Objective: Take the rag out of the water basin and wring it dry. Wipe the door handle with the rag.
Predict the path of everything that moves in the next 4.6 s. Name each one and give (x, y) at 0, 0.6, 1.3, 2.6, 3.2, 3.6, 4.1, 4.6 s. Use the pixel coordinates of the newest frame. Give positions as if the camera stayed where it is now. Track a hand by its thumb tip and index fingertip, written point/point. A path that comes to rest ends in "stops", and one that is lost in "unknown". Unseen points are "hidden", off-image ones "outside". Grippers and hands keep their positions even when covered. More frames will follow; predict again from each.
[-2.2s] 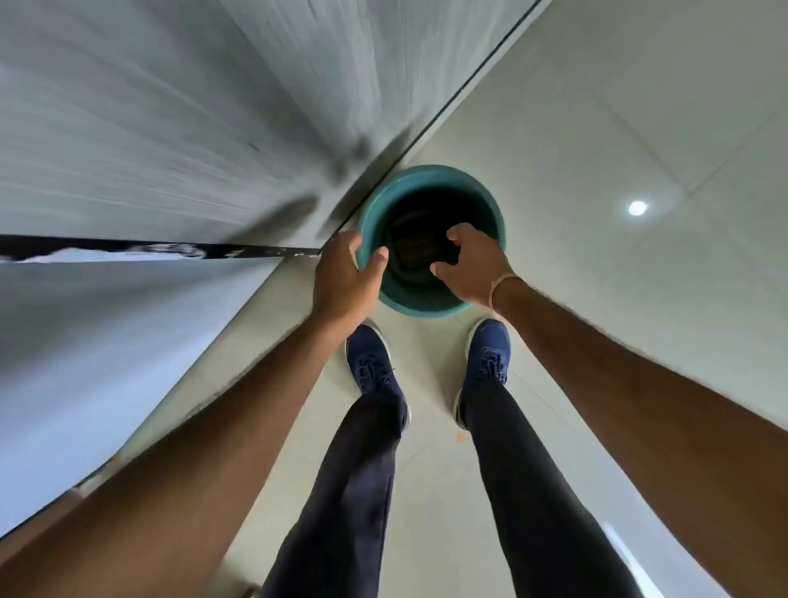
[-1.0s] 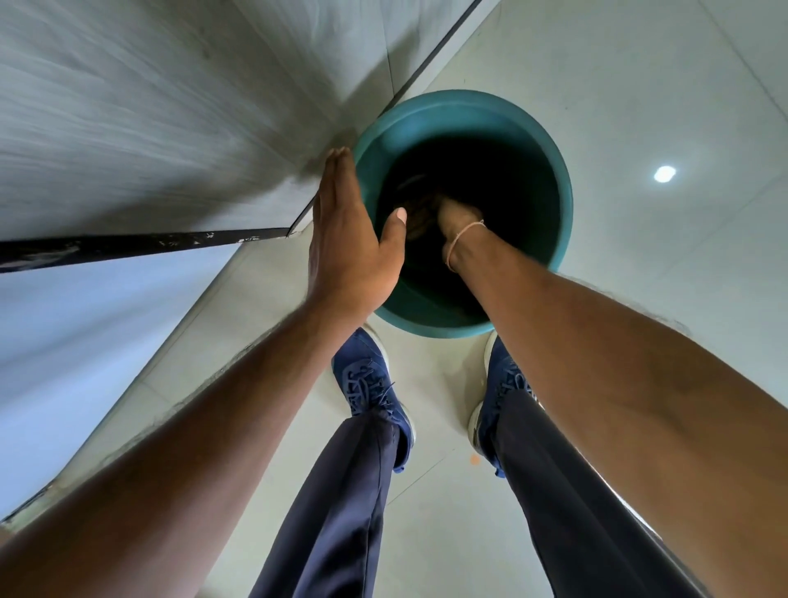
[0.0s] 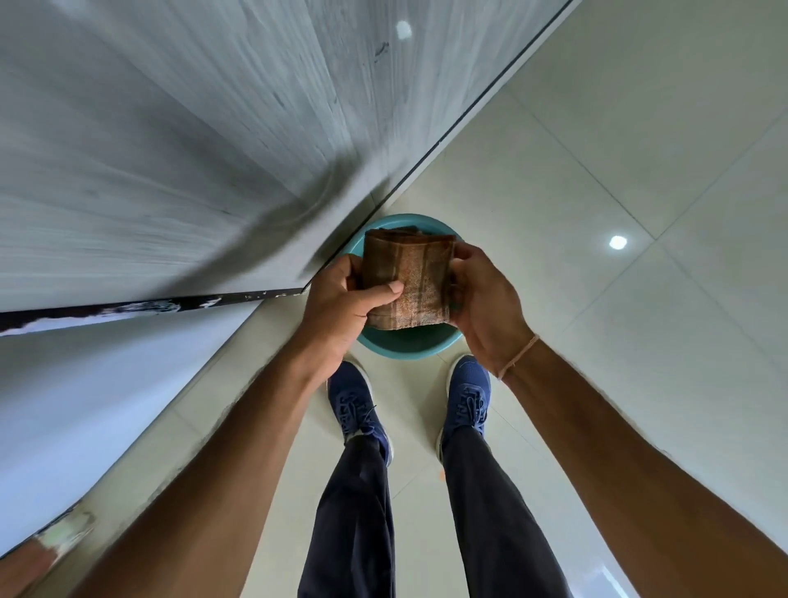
brown cloth rag: (409, 280) (431, 401) hidden hidden hidden hidden hidden hidden
left hand: (400, 294)/(384, 277) (422, 464)/(398, 384) unknown
right hand: (452, 265)/(432, 254) (478, 532)/(433, 357) unknown

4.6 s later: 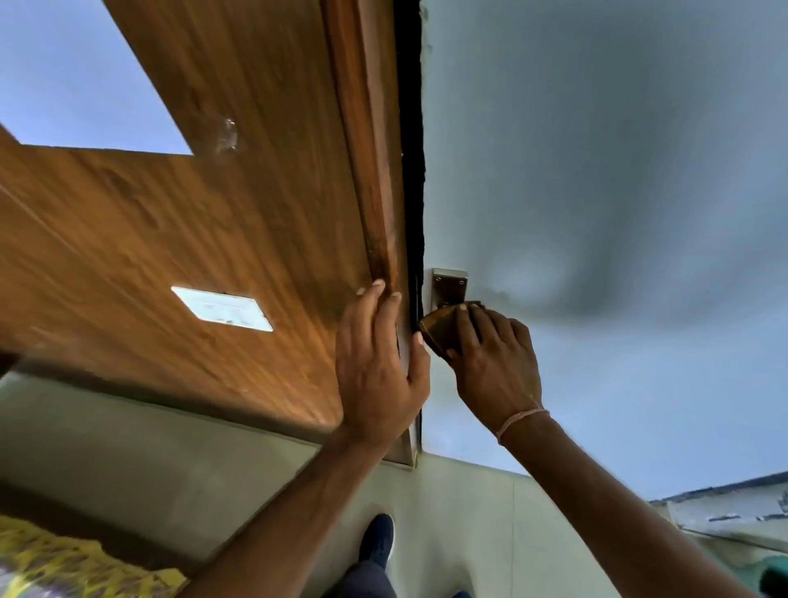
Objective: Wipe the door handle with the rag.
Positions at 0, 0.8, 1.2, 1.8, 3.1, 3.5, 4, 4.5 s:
brown cloth rag: (446, 327) (484, 333) (486, 326) (505, 333) (479, 329) (487, 333) (500, 332) (453, 324)
left hand: (418, 331)/(392, 294) (406, 311)/(370, 260) (406, 310)/(368, 260) (404, 309)/(365, 257) (416, 298)/(372, 254) (418, 297)/(371, 256) (414, 299)/(371, 256) (407, 300)/(370, 257)
right hand: (455, 348)/(471, 314) (465, 366)/(489, 320) (482, 354)/(479, 316) (506, 363)/(498, 328) (477, 366)/(472, 320) (485, 364)/(489, 321) (499, 354)/(484, 325) (461, 346)/(443, 324)

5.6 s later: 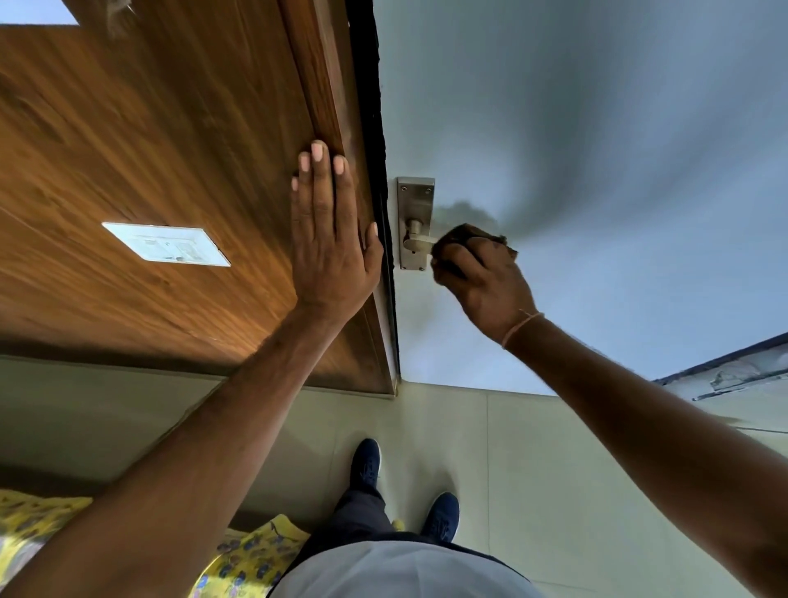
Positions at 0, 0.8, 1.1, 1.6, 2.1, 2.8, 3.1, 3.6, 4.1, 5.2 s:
brown cloth rag: (465, 242) (456, 240) (499, 249) (490, 246) (472, 298) (428, 262) (455, 264) (437, 261) (448, 260) (430, 235)
left hand: (362, 213)/(322, 165) (371, 222)/(321, 176) (372, 222)/(323, 178) (375, 222)/(323, 176) (376, 225)/(324, 180) (368, 229)/(329, 180) (368, 229)/(328, 180) (372, 229)/(330, 180) (374, 227)/(330, 180) (366, 231)/(328, 179)
right hand: (447, 263)/(440, 254) (435, 266)/(429, 262) (481, 268)/(476, 270) (471, 271)/(462, 270) (482, 299)/(483, 287) (443, 270)/(429, 240) (462, 273)/(458, 238) (449, 270)/(442, 239) (463, 272)/(449, 236) (425, 253)/(426, 244)

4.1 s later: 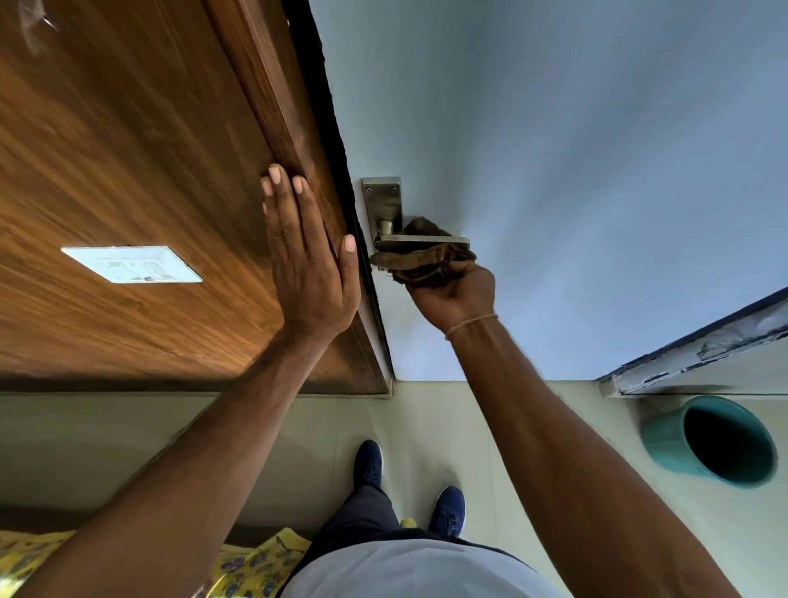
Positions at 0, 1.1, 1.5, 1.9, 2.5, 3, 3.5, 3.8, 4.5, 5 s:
brown cloth rag: (424, 256) (401, 233) (407, 224) (395, 220) (448, 262) (376, 249) (376, 246) (392, 271) (442, 262) (413, 230)
left hand: (341, 230)/(291, 185) (334, 234)/(289, 185) (324, 243)/(290, 186) (325, 241)/(290, 185) (330, 241)/(291, 186) (324, 242)/(290, 187) (323, 242)/(290, 187) (320, 244)/(290, 186) (328, 243)/(291, 188) (330, 243)/(291, 190)
right hand: (440, 267)/(422, 232) (397, 252)/(398, 242) (400, 272)/(378, 262) (393, 272)/(382, 272) (464, 264)/(464, 237) (387, 265)/(377, 233) (380, 257)/(360, 236) (414, 278)/(404, 248) (462, 258)/(452, 244) (396, 253)/(381, 229)

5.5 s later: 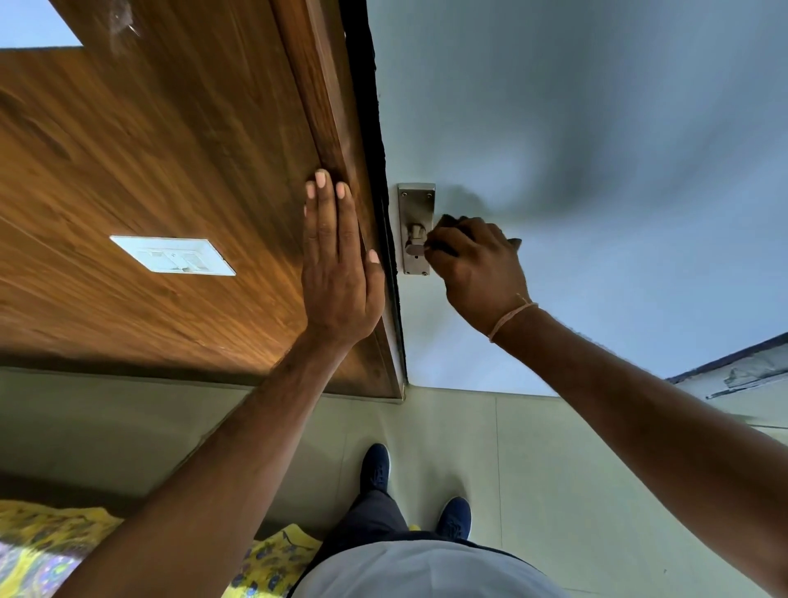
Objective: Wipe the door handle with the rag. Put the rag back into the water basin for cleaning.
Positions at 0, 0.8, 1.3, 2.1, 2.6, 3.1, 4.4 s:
brown cloth rag: (456, 232) (543, 266) (743, 355) outside outside outside outside
left hand: (361, 245)/(331, 190) (442, 266)/(423, 202) (628, 317)/(676, 264) outside outside outside outside
right hand: (447, 254)/(433, 249) (544, 284)/(536, 245) (737, 376)/(783, 354) outside outside outside outside

